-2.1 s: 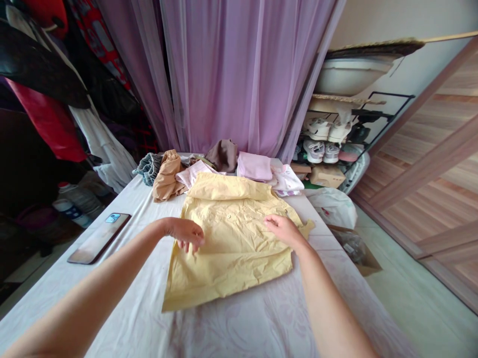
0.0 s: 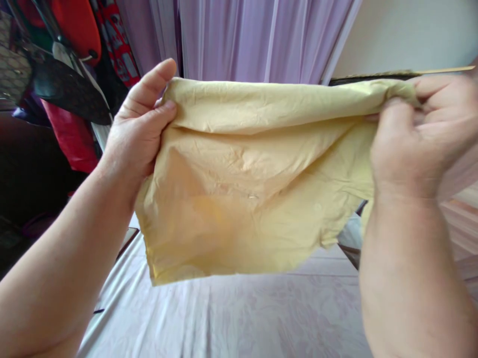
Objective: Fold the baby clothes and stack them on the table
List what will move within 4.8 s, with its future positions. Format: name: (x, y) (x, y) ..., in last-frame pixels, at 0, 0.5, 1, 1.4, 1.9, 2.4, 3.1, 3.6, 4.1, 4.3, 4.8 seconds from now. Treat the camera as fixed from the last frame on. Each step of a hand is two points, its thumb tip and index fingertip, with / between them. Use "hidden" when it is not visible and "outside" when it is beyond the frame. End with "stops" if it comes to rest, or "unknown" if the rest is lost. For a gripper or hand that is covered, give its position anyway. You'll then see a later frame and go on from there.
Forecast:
yellow sleeveless baby top: (254, 184) (237, 241) (239, 242) (241, 239) (241, 240) (243, 241) (237, 243) (230, 236) stops
left hand: (166, 106)/(163, 80) (201, 180)/(204, 173) (204, 233)/(206, 224) (202, 233)/(204, 228) (195, 236)/(196, 225) (191, 249)/(193, 237) (178, 241)/(184, 234) (176, 228)/(177, 228) (186, 228)/(183, 233) (186, 231)/(185, 234) (178, 228)/(177, 233)
right hand: (382, 107)/(369, 102) (274, 179)/(272, 168) (292, 224)/(288, 221) (303, 243)/(298, 241) (298, 251)/(291, 250) (292, 256)/(286, 247) (282, 267)/(278, 268) (281, 236)/(283, 234) (280, 232)/(282, 237) (283, 231)/(284, 235) (291, 232)/(291, 231)

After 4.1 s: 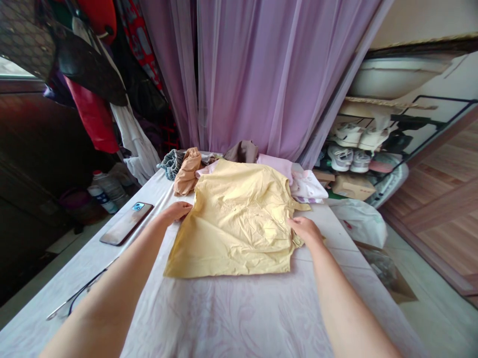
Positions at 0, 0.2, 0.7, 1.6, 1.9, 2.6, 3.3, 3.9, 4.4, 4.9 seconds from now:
left hand: (196, 208)/(193, 212) (196, 210)/(195, 213) (189, 206)/(188, 212) (181, 213)/(184, 208) (188, 210)/(184, 212) (185, 209)/(183, 209) (208, 219)/(210, 209) (206, 215)/(204, 205) (178, 203)/(183, 196) (178, 203)/(183, 197)
right hand: (288, 219)/(290, 224) (291, 218)/(292, 223) (300, 220)/(300, 220) (302, 223)/(297, 222) (290, 223)/(294, 227) (264, 228)/(263, 217) (265, 229)/(265, 220) (267, 230)/(266, 221) (274, 230)/(272, 231) (276, 230)/(275, 231)

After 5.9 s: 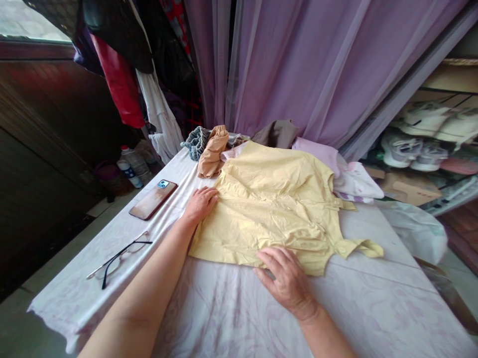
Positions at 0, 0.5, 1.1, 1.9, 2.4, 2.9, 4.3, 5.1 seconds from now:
left hand: (217, 196)/(220, 192) (214, 225)/(212, 209) (213, 233)/(216, 218) (210, 240)/(212, 224) (211, 241)/(214, 223) (211, 241)/(213, 223) (212, 242)/(214, 225) (211, 240)/(209, 220)
right hand: (260, 264)/(256, 253) (253, 268)/(248, 270) (245, 226)/(244, 231) (216, 188)/(214, 187) (216, 187)/(216, 186) (209, 205)/(209, 207) (215, 193)/(217, 189) (221, 183)/(219, 181)

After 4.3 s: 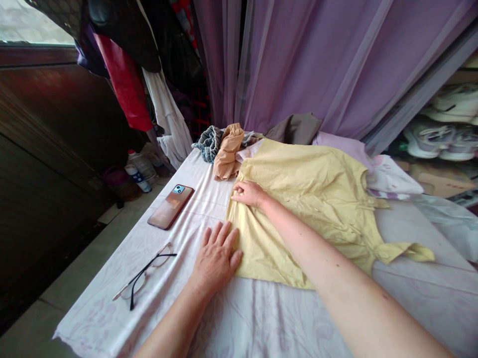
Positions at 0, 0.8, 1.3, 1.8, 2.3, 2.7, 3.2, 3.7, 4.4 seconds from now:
left hand: (239, 251)/(237, 231) (236, 248)/(232, 226) (225, 237)/(223, 235) (229, 237)/(230, 239) (238, 244)/(242, 230) (235, 240)/(237, 237) stops
right hand: (233, 196)/(234, 191) (238, 185)/(235, 183) (237, 188)/(233, 189) (240, 188)/(237, 190) (247, 193)/(243, 195) (239, 206)/(240, 193) (240, 213)/(241, 196) stops

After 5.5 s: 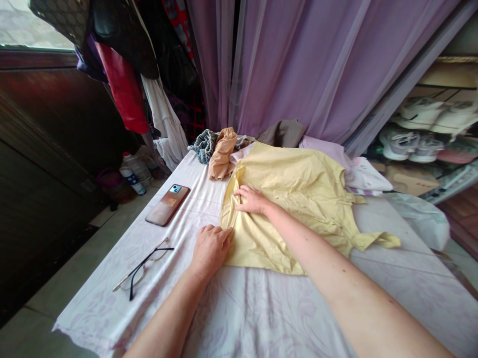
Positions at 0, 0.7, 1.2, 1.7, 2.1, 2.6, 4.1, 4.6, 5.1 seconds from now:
left hand: (229, 237)/(233, 235) (214, 237)/(222, 223) (219, 240)/(229, 225) (217, 244)/(228, 224) (225, 240)/(228, 227) (206, 236)/(209, 233) (232, 266)/(238, 258) (216, 240)/(220, 244) (206, 241)/(216, 239)
right hand: (238, 206)/(233, 195) (231, 191)/(225, 192) (225, 197)/(223, 194) (247, 207)/(240, 200) (350, 247)/(342, 243) (342, 252)/(337, 242) (342, 258)/(340, 256) (342, 259)/(338, 256) (332, 269)/(326, 266)

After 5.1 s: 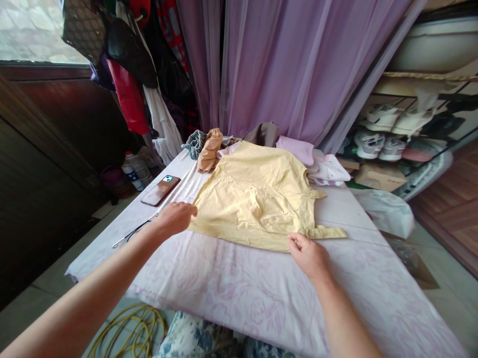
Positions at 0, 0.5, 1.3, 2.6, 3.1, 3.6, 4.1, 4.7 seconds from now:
left hand: (188, 216)/(197, 217) (223, 210)/(222, 198) (223, 208)/(220, 197) (213, 207)/(208, 195) (216, 209)/(218, 203) (220, 213)/(217, 201) (219, 215)/(218, 201) (221, 218)/(220, 205)
right hand: (291, 241)/(288, 240) (308, 215)/(310, 221) (321, 214)/(321, 228) (280, 224)/(280, 213) (275, 244)/(270, 242) (276, 242)/(280, 253) (280, 250)/(276, 250) (282, 227)/(280, 235)

